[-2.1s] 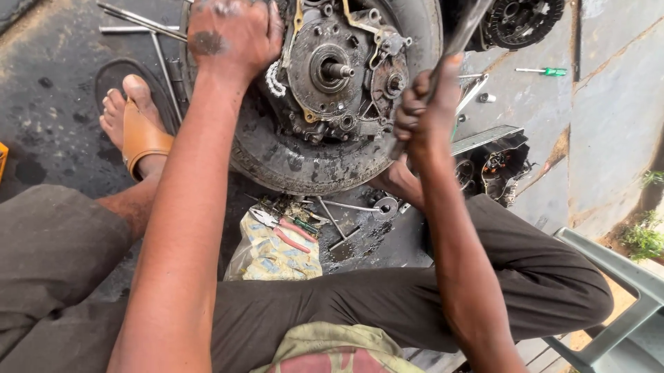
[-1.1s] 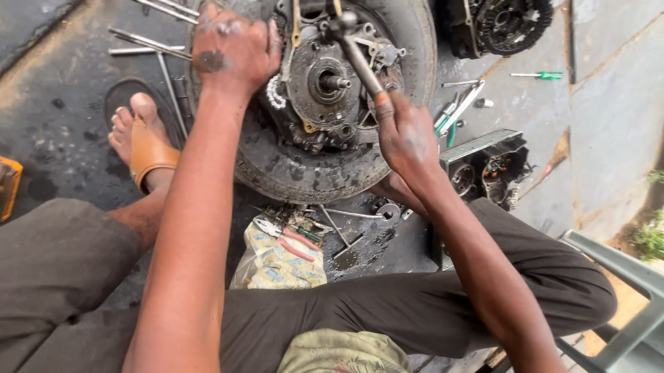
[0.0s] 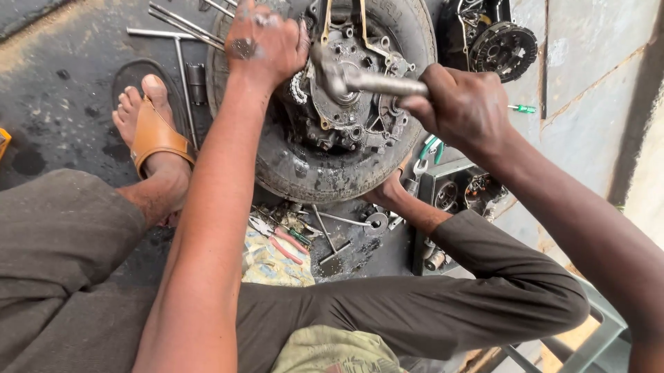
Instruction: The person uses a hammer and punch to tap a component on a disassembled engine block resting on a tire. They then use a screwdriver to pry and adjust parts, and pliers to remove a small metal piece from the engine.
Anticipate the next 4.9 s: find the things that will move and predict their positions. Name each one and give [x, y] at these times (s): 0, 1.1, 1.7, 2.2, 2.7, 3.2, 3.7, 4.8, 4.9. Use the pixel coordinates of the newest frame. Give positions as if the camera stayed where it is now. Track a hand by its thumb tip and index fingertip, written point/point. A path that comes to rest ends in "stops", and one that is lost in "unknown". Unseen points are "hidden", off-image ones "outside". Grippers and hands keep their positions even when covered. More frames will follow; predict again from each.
metal ball-peen hammer: [379, 84] [371, 72] [410, 41] [379, 86] [396, 63] [379, 55] [383, 120] [378, 87] [385, 61]
right hand: [405, 97]/[433, 101] [403, 79]/[438, 84] [415, 82]/[430, 109] [402, 106]/[388, 134] [405, 99]/[405, 115] [414, 91]/[447, 95] [415, 109]/[446, 104] [411, 93]/[444, 97] [413, 86]/[447, 90]

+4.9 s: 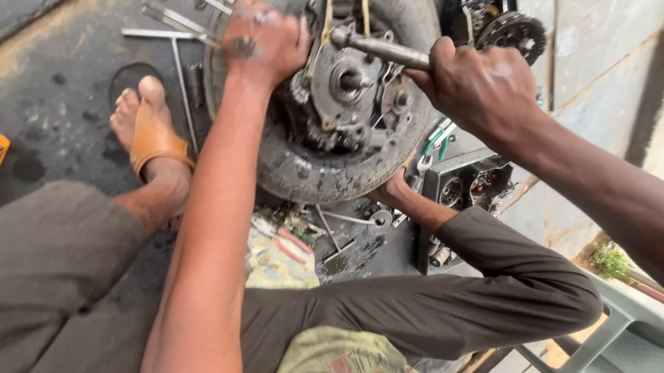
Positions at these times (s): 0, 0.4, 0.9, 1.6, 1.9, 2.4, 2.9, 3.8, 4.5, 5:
metal ball-peen hammer: [386, 51] [384, 33] [394, 41] [315, 211] [287, 225] [286, 221] [290, 229] stops
left hand: [301, 22]/[277, 42] [300, 19]/[283, 31] [296, 12]/[275, 36] [302, 12]/[275, 34] [303, 8]/[279, 26] [302, 8]/[278, 26] [302, 13]/[278, 34] [246, 88]/[215, 56] [235, 38]/[193, 2] [237, 23]/outside
right hand: [415, 77]/[449, 81] [416, 58]/[459, 62] [427, 65]/[463, 59] [326, 222]/[347, 222] [295, 231]/[319, 235] [293, 228]/[316, 229] [293, 226]/[312, 224] [197, 219]/[170, 206] [241, 211]/[255, 222] [243, 224]/[251, 207]

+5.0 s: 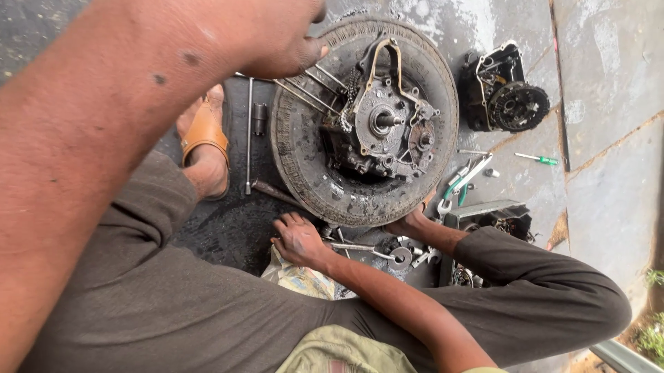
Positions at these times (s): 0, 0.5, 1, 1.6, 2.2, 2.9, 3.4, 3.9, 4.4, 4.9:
long green-handled screwdriver: [320, 255] [320, 255] [349, 252] [404, 246] [406, 227] [412, 193] [406, 177] [399, 165] [391, 158] [383, 156]
engine crankcase with long studs: [382, 120] [382, 120] [382, 120] [382, 120] [376, 111] [373, 112] [377, 108] [377, 105] [374, 107] [379, 101]
left hand: [316, 50]/[293, 29] [320, 84]/[312, 59] [336, 78]/[312, 60] [335, 110]/[324, 74] [367, 99]/[347, 56] [341, 73]/[329, 61] [348, 72]/[335, 61] [357, 75]/[336, 60] [356, 74]/[336, 59] [362, 70]/[338, 58]
right hand: [274, 239]/[282, 227] [342, 246]/[353, 249] [309, 261]/[320, 261] [398, 257]/[400, 246] [392, 238]/[398, 216] [398, 215]/[402, 197] [396, 201]/[397, 184] [390, 182]/[389, 162] [376, 171]/[383, 189] [368, 168]/[371, 189]

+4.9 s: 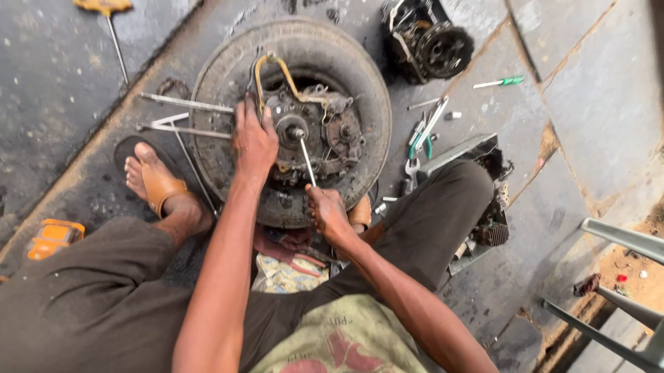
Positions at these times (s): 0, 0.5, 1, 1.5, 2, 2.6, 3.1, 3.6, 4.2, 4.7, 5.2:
long green-handled screwdriver: [312, 180] [313, 179] [313, 180] [314, 182] [315, 179] [330, 182] [354, 163] [319, 135] [313, 118] [334, 101] [331, 87]
engine crankcase with long studs: [293, 132] [293, 126] [295, 126] [294, 131] [298, 128] [300, 139] [298, 145] [298, 143] [301, 141] [300, 139] [297, 134]
left hand: [268, 109]/[247, 103] [288, 50]/[266, 69] [280, 53]/[264, 66] [281, 53]/[268, 71] [292, 56]/[273, 73] [263, 102]/[248, 97] [276, 111]/[250, 107] [275, 107]/[251, 105] [277, 103]/[253, 104] [276, 103]/[252, 102] [274, 97]/[243, 85]
right hand: [310, 190]/[318, 208] [309, 191]/[317, 203] [310, 189]/[315, 208] [312, 190]/[314, 208] [312, 188]/[316, 206] [328, 185]/[336, 203] [373, 167]/[376, 158] [333, 110]/[346, 110] [320, 79]/[343, 86] [357, 40]/[366, 65] [360, 9]/[363, 41]

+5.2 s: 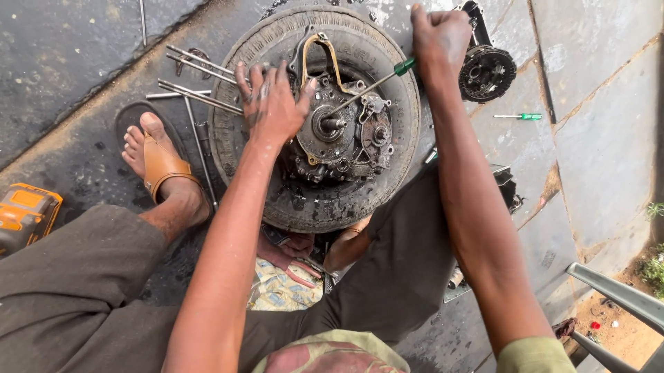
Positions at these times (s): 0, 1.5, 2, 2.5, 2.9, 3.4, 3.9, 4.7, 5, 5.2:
long green-handled screwdriver: [384, 79] hidden hidden hidden [368, 82] [433, 161] [263, 252] stops
engine crankcase with long studs: [328, 123] [326, 128] [335, 135] [343, 133] [336, 131] [322, 128] [322, 129] [334, 142] stops
left hand: [312, 80]/[279, 63] [332, 23]/[307, 34] [337, 37]/[308, 45] [338, 35]/[310, 46] [334, 40]/[310, 55] [326, 42]/[306, 55] [327, 44]/[308, 60] [328, 75]/[306, 68] [307, 170]/[275, 169] [313, 177]/[283, 176]

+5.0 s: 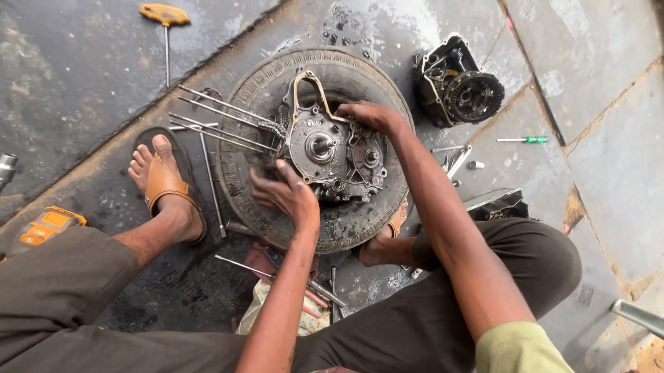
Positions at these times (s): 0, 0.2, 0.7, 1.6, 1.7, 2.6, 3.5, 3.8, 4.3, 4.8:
engine crankcase with long studs: [320, 146] [322, 146] [325, 156] [335, 173] [337, 176] [325, 164] [334, 149] [332, 147] stops
left hand: [282, 161]/[257, 166] [291, 170]/[270, 179] [313, 177]/[278, 184] [287, 178]/[259, 165] [276, 159]/[260, 150] [267, 154]/[277, 152] [278, 139]/[288, 140] [273, 137]/[290, 158] [279, 142]/[294, 160] [281, 141]/[291, 151]
right hand: [336, 111]/[334, 118] [331, 110]/[335, 124] [323, 111]/[332, 126] [335, 120]/[335, 129] [339, 123]/[336, 127] [356, 108]/[353, 125] [379, 98]/[373, 104] [384, 96]/[379, 107] [382, 107]/[392, 107] [316, 248]/[342, 260]

